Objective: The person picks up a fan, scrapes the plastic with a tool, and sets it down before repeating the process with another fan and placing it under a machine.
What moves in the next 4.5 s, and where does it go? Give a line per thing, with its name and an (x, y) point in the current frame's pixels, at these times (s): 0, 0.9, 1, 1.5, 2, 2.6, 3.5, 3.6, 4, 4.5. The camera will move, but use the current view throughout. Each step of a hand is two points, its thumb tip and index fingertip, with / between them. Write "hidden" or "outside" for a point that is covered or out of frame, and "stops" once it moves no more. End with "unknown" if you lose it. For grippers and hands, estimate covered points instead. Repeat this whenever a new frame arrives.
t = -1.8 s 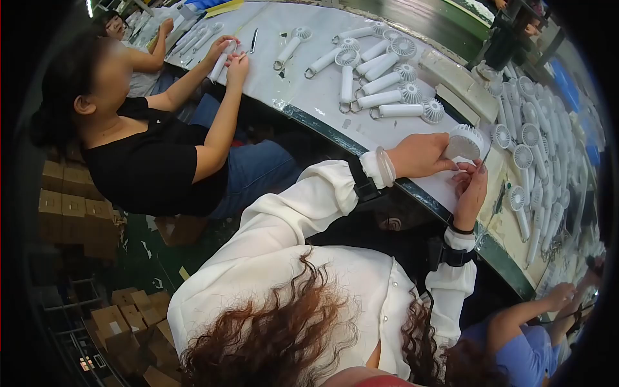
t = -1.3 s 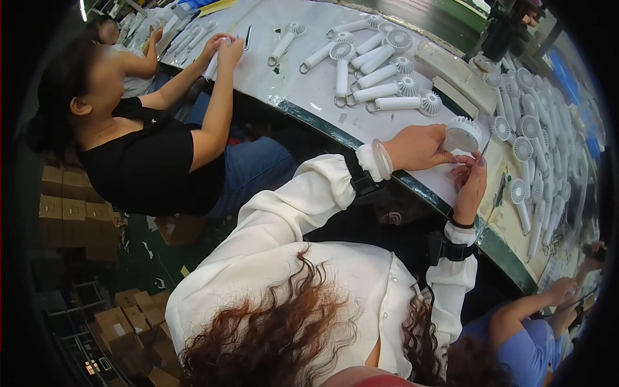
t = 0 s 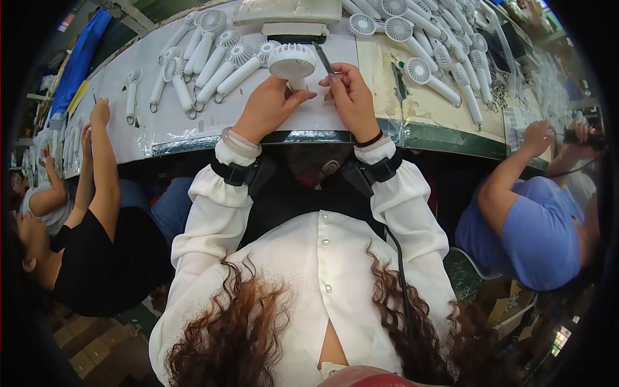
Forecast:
white handheld fan: (294, 68) (291, 60) (290, 61) (292, 63) (293, 65) (296, 66) (335, 74) (300, 60) (263, 112) (278, 137)
thin metal scraping knife: (324, 59) (323, 58) (322, 57) (321, 59) (321, 58) (322, 58) (322, 49) (327, 60) (316, 61) (302, 79)
left hand: (312, 96)/(297, 80) (310, 86)/(295, 81) (310, 89)/(293, 79) (311, 90)/(296, 78) (308, 100)/(284, 81) (307, 105)/(284, 82) (319, 95)/(307, 76) (306, 93)/(297, 78) (286, 112)/(281, 92) (290, 138)/(288, 118)
right hand: (332, 79)/(329, 67) (332, 75)/(331, 65) (331, 76)/(328, 66) (330, 76)/(328, 66) (330, 75)/(328, 66) (332, 76)/(330, 67) (333, 77)/(332, 67) (334, 76)/(331, 66) (330, 79)/(326, 68) (302, 93)/(304, 78)

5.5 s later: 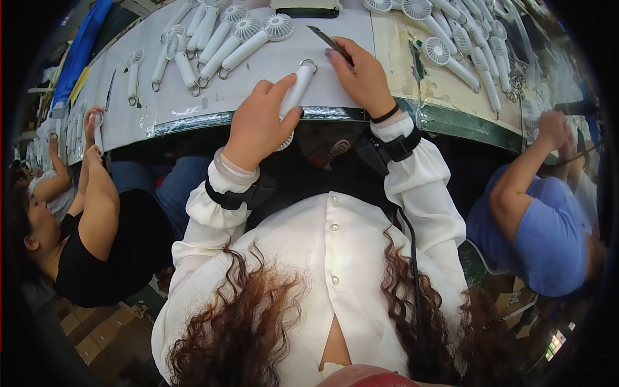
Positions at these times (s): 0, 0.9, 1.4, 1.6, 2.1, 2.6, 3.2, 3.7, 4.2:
white handheld fan: (294, 101) (271, 98) stops
thin metal scraping knife: (329, 43) (303, 71) stops
left hand: (296, 110)/(293, 79) (273, 105)/(268, 80) unknown
right hand: (332, 58)/(333, 44) (330, 86)/(311, 70) stops

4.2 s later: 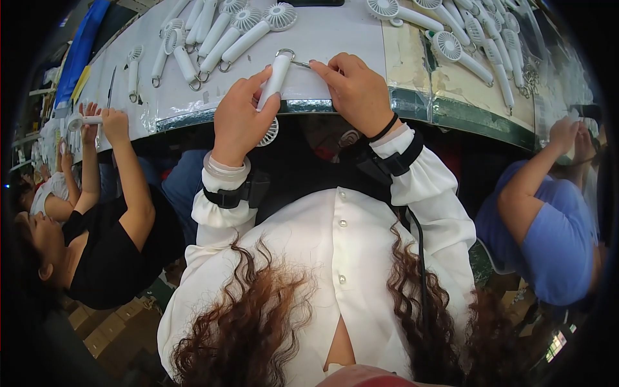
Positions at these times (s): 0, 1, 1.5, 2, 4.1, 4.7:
white handheld fan: (272, 92) (272, 103) (251, 50) (296, 27) (296, 39) (292, 24)
thin metal scraping knife: (306, 64) (331, 38) (327, 31) (376, 32) stops
left hand: (275, 98)/(270, 72) (260, 91)/(286, 73) (266, 50)/(273, 30) (309, 50)/(309, 40) (315, 78)/(291, 44) (304, 48)/(299, 43)
right hand: (333, 79)/(314, 65) (315, 57)/(308, 54) (320, 48)/(314, 44) (353, 39)/(348, 28) stops

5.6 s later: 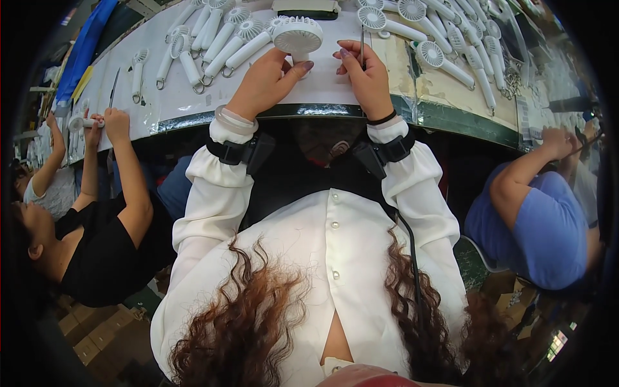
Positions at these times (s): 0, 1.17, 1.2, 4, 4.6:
left hand: (310, 68)/(299, 57) (311, 80)/(295, 55) (310, 81)/(294, 55) (312, 83)/(285, 55) (305, 90)/(279, 56)

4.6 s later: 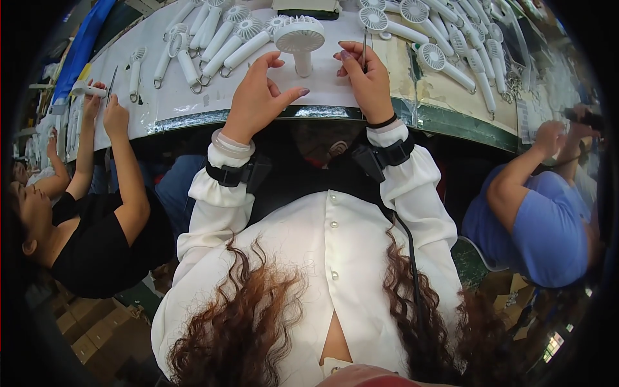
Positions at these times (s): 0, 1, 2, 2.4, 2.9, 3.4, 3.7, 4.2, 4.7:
white handheld fan: (301, 45) (131, 72) (97, 83) (97, 83) (97, 83) hidden hidden hidden hidden
thin metal scraping knife: (365, 47) (376, 53) (369, 53) (362, 53) (347, 52) (331, 62) (337, 62) (344, 56) (369, 52)
white handheld fan: (251, 45) (251, 45) (251, 45) (267, 45) (269, 41) (271, 34) (271, 38) (272, 46) (313, 41)
left hand: (303, 93)/(277, 57) (147, 70)/(144, 65) (198, 55)/(181, 57) (273, 59)/(258, 49) (290, 46)/(289, 49) (291, 36)/(284, 34) (294, 42)/(295, 39) (304, 52)/(295, 46) (330, 64)/(307, 51)
right hand: (344, 55)/(340, 45) (355, 60)/(351, 48) (349, 60)/(344, 49) (345, 60)/(339, 50) (337, 63)/(329, 56) (325, 75)/(317, 66) (321, 78)/(318, 62) (332, 65)/(327, 53) (344, 58)/(340, 46)

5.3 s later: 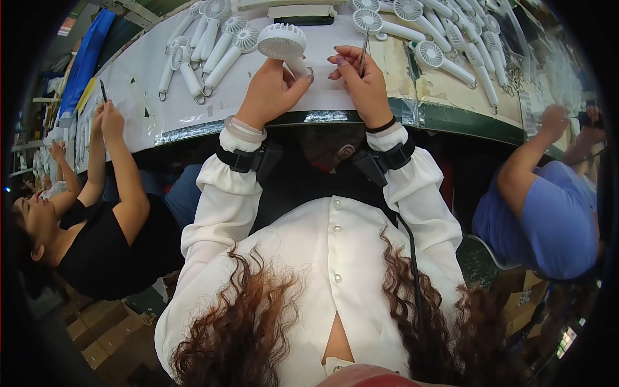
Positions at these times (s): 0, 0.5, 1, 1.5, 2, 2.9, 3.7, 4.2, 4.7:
thin metal scraping knife: (364, 53) (361, 53) (362, 54) (360, 55) (365, 55) (372, 57) (369, 60) (358, 61) (338, 73)
white handheld fan: (288, 51) (292, 37) (294, 42) (292, 45) (293, 48) (199, 37) (124, 90) stops
white handheld fan: (231, 58) (231, 58) (231, 58) (231, 58) (231, 58) (231, 58) (231, 58) (237, 56) (275, 38)
left hand: (304, 77)/(298, 57) (307, 68)/(292, 58) (304, 73)/(294, 56) (306, 76)/(292, 60) (296, 91)/(277, 65) (215, 61)/(209, 59) (152, 76)/(145, 71) (248, 62)/(235, 53) (270, 37)/(286, 31)

